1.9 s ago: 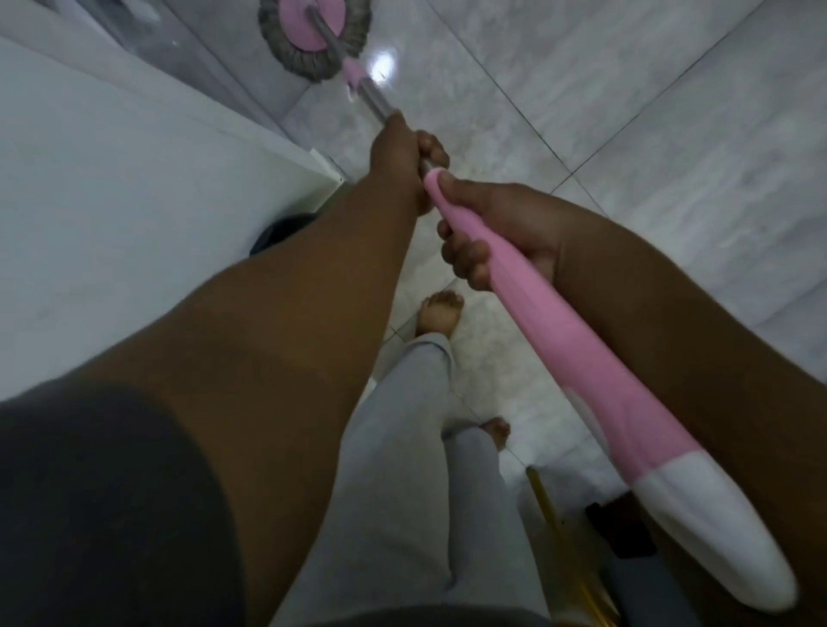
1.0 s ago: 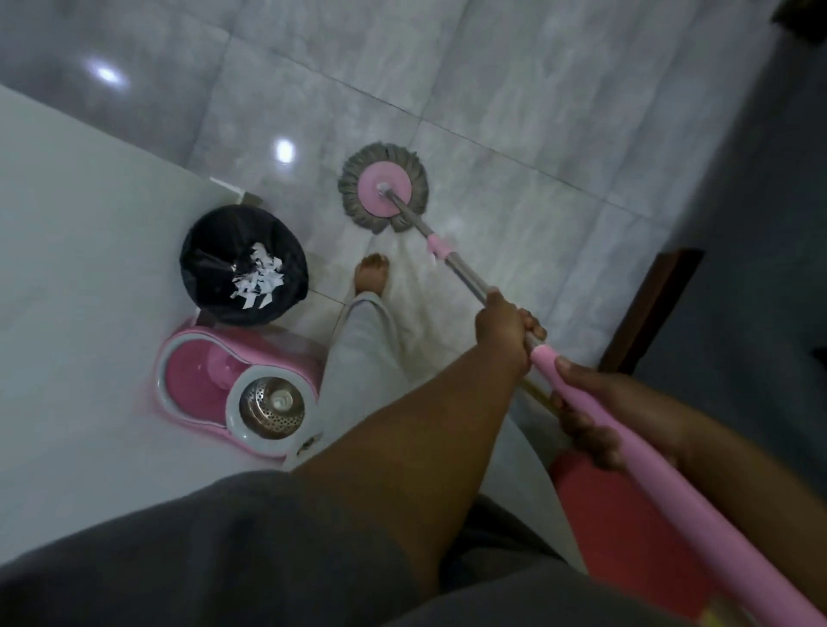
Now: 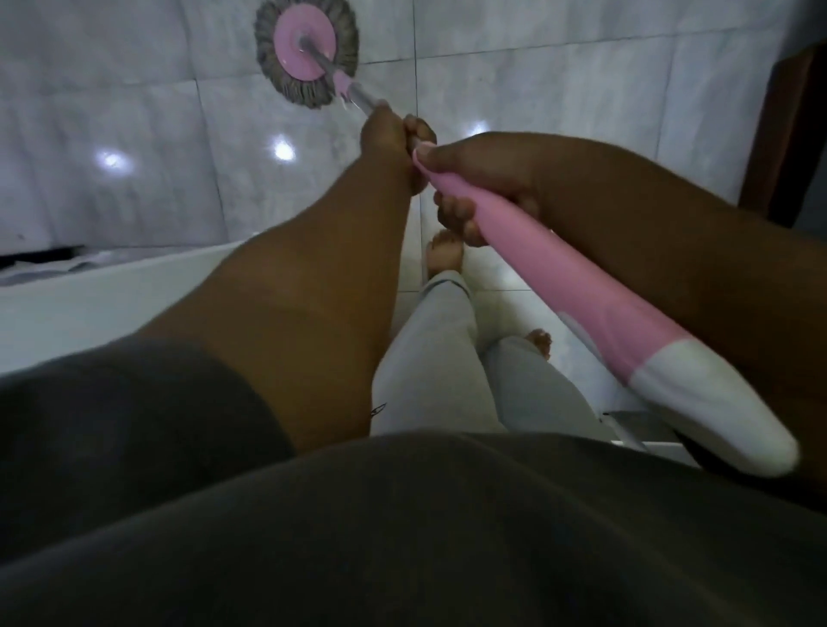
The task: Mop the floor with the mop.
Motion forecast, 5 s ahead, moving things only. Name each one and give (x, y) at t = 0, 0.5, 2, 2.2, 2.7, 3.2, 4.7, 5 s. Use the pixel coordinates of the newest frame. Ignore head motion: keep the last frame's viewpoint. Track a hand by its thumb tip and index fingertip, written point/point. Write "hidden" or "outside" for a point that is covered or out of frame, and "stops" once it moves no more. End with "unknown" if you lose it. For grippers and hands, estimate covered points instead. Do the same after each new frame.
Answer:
pink spin mop: (360, 100) (635, 310) (790, 124) (804, 318) outside outside outside outside
left hand: (394, 109)/(407, 124) (647, 306)/(677, 350) (739, 157)/(757, 188) (765, 333)/(772, 367) (813, 412)/(807, 441) outside outside outside
right hand: (411, 151)/(417, 190) (756, 445)/(736, 487) outside/(813, 296) outside outside outside outside outside

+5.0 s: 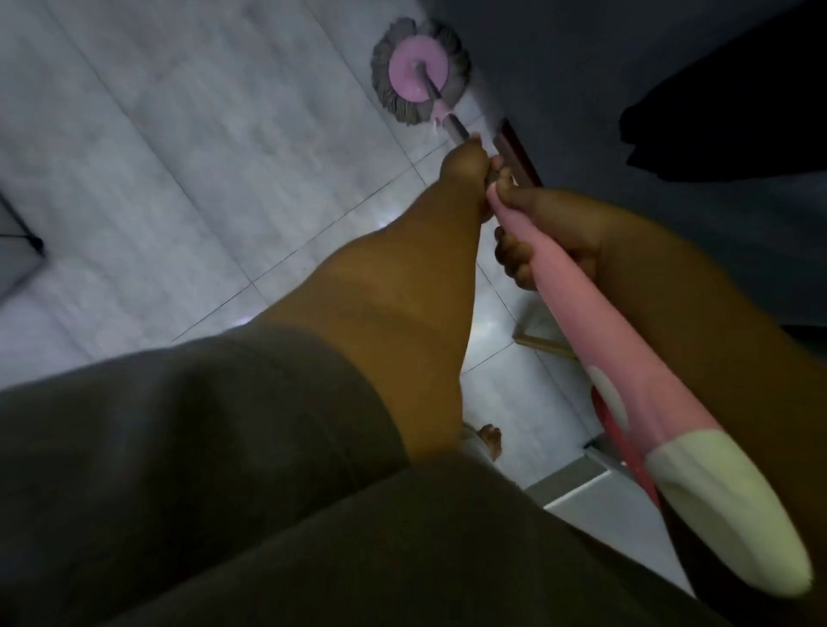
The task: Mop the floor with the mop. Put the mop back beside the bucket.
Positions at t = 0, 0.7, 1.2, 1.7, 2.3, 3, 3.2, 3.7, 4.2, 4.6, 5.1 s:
pink spin mop: (455, 129) (412, 484) (229, 445) outside outside hidden hidden hidden hidden hidden outside
left hand: (478, 139)/(497, 158) (445, 425)/(464, 427) (314, 372)/(320, 336) (191, 189)/(200, 165) (122, 128)/(142, 124) unknown
right hand: (487, 182)/(488, 230) (467, 525)/(491, 578) (245, 407)/(249, 450) outside outside outside outside outside unknown

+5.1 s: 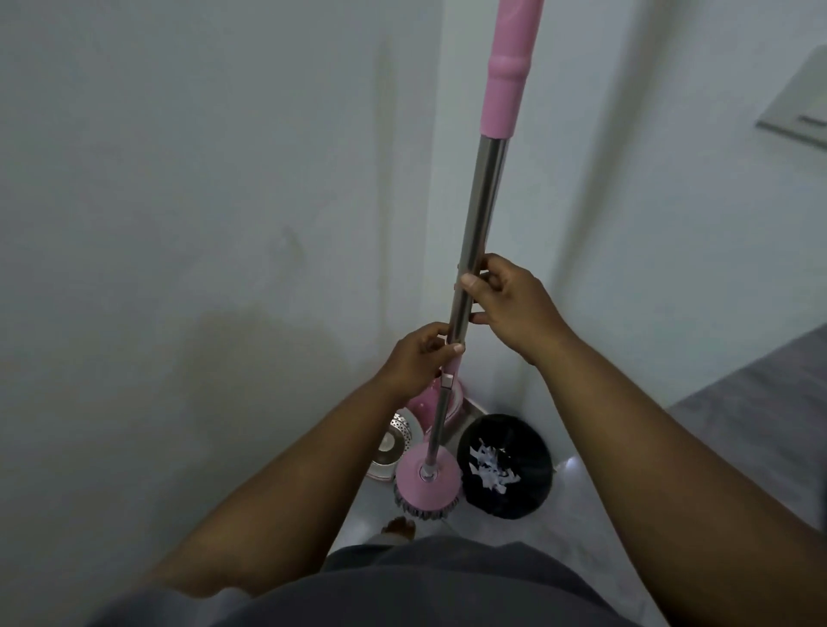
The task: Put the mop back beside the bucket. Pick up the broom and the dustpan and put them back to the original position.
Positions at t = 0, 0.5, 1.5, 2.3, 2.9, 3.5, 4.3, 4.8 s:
pink spin mop: (465, 287) (397, 276) (411, 276) (412, 268) (412, 268) hidden hidden hidden
left hand: (460, 346)/(464, 338) (400, 327)/(404, 323) (410, 311)/(414, 308) (452, 326)/(431, 305) outside outside unknown
right hand: (466, 276)/(461, 269) (394, 269)/(394, 267) (409, 269)/(412, 267) (530, 320)/(550, 315) outside unknown

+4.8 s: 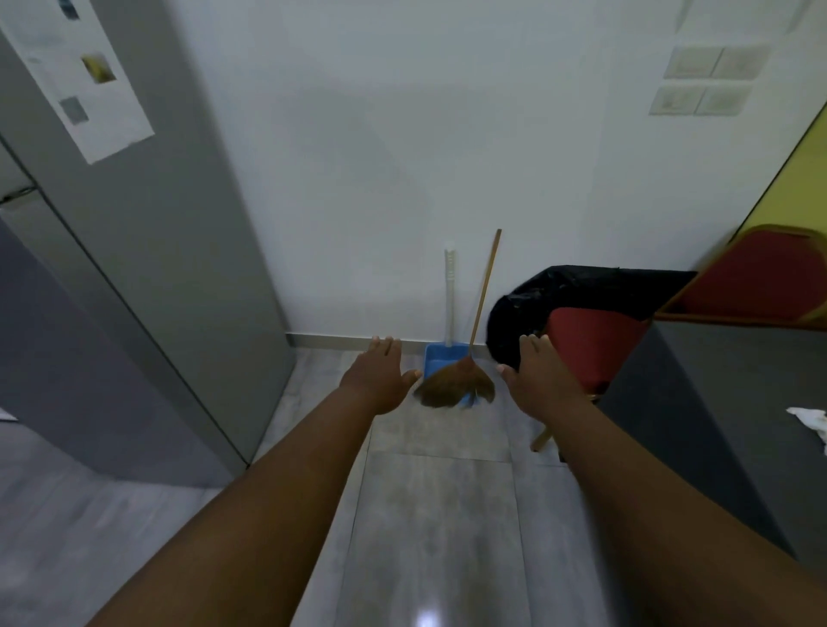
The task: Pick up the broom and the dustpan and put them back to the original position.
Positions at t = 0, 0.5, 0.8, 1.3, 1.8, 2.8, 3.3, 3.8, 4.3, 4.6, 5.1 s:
straw broom with wooden handle: (472, 344) (472, 344) (472, 344) (472, 344) (472, 344) (472, 344) (476, 345) (457, 324) (417, 293) (384, 301) (339, 352)
blue dustpan with white handle: (443, 356) (443, 356) (443, 356) (443, 356) (443, 356) (443, 356) (450, 356) (438, 343) (403, 334) (378, 346) (355, 404)
left hand: (416, 369)/(392, 336) (414, 289)/(397, 270) (414, 263)/(400, 246) (432, 237)/(418, 226) (439, 238)/(426, 230) (447, 249)/(436, 250) (456, 261)/(450, 259) (439, 242)/(434, 241) (398, 226)/(392, 228) (369, 236)/(362, 239) (329, 285)/(322, 294)
right hand: (501, 363)/(526, 334) (481, 285)/(505, 266) (472, 262)/(495, 246) (477, 230)/(494, 219) (473, 231)/(486, 226) (477, 243)/(485, 249) (484, 249)/(490, 253) (455, 219)/(460, 229) (404, 189)/(409, 197) (370, 195)/(375, 203) (317, 238)/(325, 243)

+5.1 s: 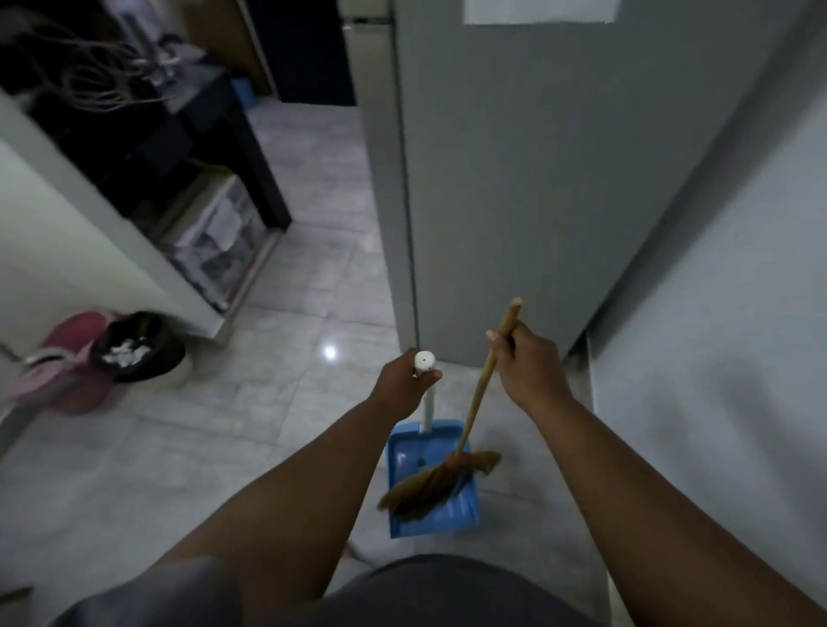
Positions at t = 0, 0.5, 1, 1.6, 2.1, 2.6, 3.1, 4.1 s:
straw broom with wooden handle: (469, 421) (316, 400) (181, 424) (83, 420) (36, 402) outside outside outside
blue dustpan with white handle: (426, 452) (312, 450) (197, 482) (116, 483) (72, 463) (8, 461) outside outside
left hand: (438, 375)/(427, 367) (208, 370)/(200, 368) (16, 414)/(5, 420) outside outside outside outside outside
right hand: (490, 329)/(497, 349) (213, 309)/(231, 321) outside/(23, 348) outside outside outside outside outside

